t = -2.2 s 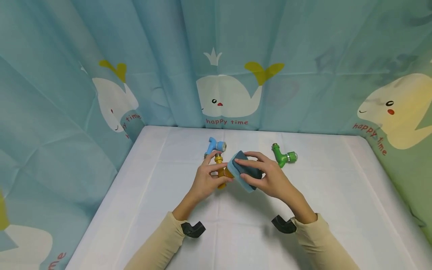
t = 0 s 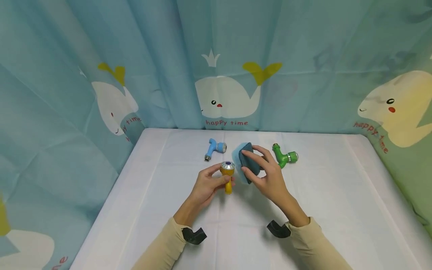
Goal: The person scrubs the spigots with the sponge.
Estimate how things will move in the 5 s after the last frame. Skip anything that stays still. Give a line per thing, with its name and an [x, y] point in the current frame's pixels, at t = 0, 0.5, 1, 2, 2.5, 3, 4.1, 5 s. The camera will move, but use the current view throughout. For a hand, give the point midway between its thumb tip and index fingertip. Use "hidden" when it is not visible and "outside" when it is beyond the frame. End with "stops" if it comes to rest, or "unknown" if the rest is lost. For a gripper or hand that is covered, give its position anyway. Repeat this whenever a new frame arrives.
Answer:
blue sponge: [246, 163] [243, 168] [248, 168] [278, 173] [294, 173] [294, 175] [270, 174] [253, 166]
yellow spigot: [228, 175] [220, 173] [217, 176] [239, 158] [253, 151] [249, 147] stops
blue spigot: [215, 148] [215, 148] [215, 148] [215, 148] [215, 148] [219, 145] [233, 158] [236, 164]
left hand: [229, 168] [215, 162] [223, 162] [238, 147] [247, 145] [221, 137] [232, 157] [235, 164]
right hand: [241, 163] [240, 168] [242, 165] [280, 166] [297, 167] [296, 169] [271, 167] [248, 160]

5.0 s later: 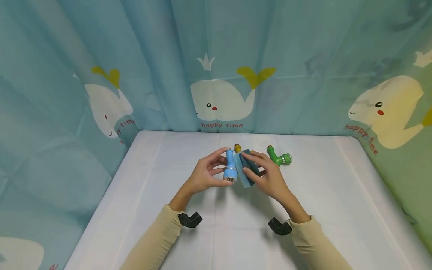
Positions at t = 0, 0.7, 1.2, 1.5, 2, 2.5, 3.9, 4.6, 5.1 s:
blue sponge: [248, 168] [244, 165] [244, 164] [246, 169] [247, 169] [247, 169] [242, 162] [243, 168] [245, 172]
left hand: [230, 166] [228, 168] [224, 162] [222, 160] [226, 167] [227, 169] [228, 169] [224, 161] [223, 164]
right hand: [243, 162] [241, 159] [241, 159] [239, 165] [239, 168] [239, 170] [235, 167] stops

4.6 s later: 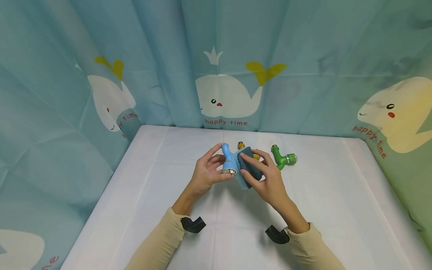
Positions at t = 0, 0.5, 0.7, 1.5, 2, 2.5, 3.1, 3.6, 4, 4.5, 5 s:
blue sponge: [248, 167] [249, 172] [244, 166] [255, 178] [243, 172] [255, 173] [257, 176] [257, 178] [256, 178] [242, 166] [246, 163]
blue spigot: [229, 160] [228, 164] [231, 169] [228, 167] [229, 167] [228, 167] [216, 163] [214, 169] [217, 168] [221, 173] [225, 174]
left hand: [229, 160] [227, 162] [230, 168] [227, 165] [231, 166] [226, 160] [212, 154] [208, 158] [217, 165] [227, 172] [227, 171]
right hand: [243, 164] [243, 165] [243, 160] [250, 171] [242, 170] [252, 170] [254, 173] [255, 175] [253, 174] [235, 174] [241, 167]

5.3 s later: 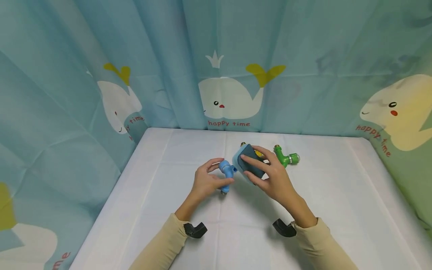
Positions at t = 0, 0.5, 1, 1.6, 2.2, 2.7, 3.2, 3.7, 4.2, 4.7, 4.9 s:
blue sponge: [248, 163] [251, 165] [248, 169] [248, 168] [240, 174] [245, 161] [244, 170] [240, 176] [240, 181] stops
blue spigot: [227, 173] [229, 173] [232, 176] [229, 176] [228, 176] [227, 179] [226, 168] [225, 164] [221, 165] [221, 168] [220, 171]
left hand: [229, 170] [230, 172] [233, 174] [231, 173] [230, 167] [230, 172] [226, 164] [225, 161] [220, 160] [217, 159] [216, 161]
right hand: [243, 168] [247, 166] [244, 170] [243, 170] [239, 173] [237, 169] [239, 167] [235, 173] [234, 177] stops

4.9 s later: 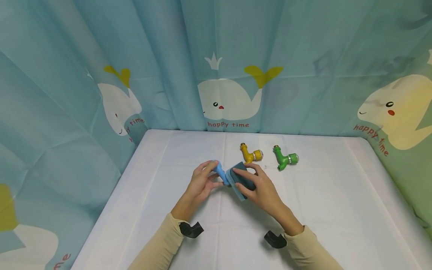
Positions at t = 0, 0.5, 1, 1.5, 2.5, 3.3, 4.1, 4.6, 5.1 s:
blue sponge: [240, 181] [245, 172] [245, 166] [238, 165] [243, 166] [249, 161] [248, 166] [251, 173] [254, 166]
blue spigot: [220, 171] [224, 171] [220, 161] [217, 157] [218, 157] [223, 153] [229, 160] [233, 166] [235, 171]
left hand: [216, 161] [218, 165] [217, 159] [219, 158] [216, 156] [215, 147] [229, 161] [233, 169] [233, 172]
right hand: [234, 178] [238, 170] [236, 163] [236, 160] [241, 160] [256, 152] [244, 160] [244, 167] [247, 162]

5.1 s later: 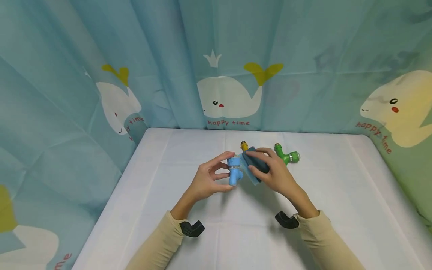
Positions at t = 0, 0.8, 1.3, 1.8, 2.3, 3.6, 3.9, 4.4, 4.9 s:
blue sponge: [254, 165] [238, 168] [250, 166] [252, 167] [250, 173] [261, 162] [259, 162] [240, 170] [249, 167]
blue spigot: [235, 170] [226, 170] [234, 171] [233, 170] [234, 166] [230, 159] [226, 159] [224, 164] [224, 169]
left hand: [233, 171] [230, 168] [233, 171] [234, 171] [232, 169] [223, 161] [222, 160] [224, 165] [223, 168]
right hand: [247, 162] [235, 173] [243, 171] [247, 164] [246, 168] [268, 151] [262, 153] [238, 169] [242, 169]

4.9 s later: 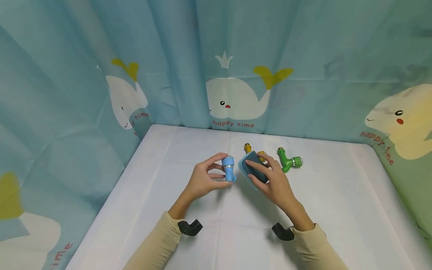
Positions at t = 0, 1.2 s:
blue sponge: [254, 169] [315, 183]
blue spigot: [229, 170] [228, 151]
left hand: [229, 169] [235, 150]
right hand: [247, 171] [310, 180]

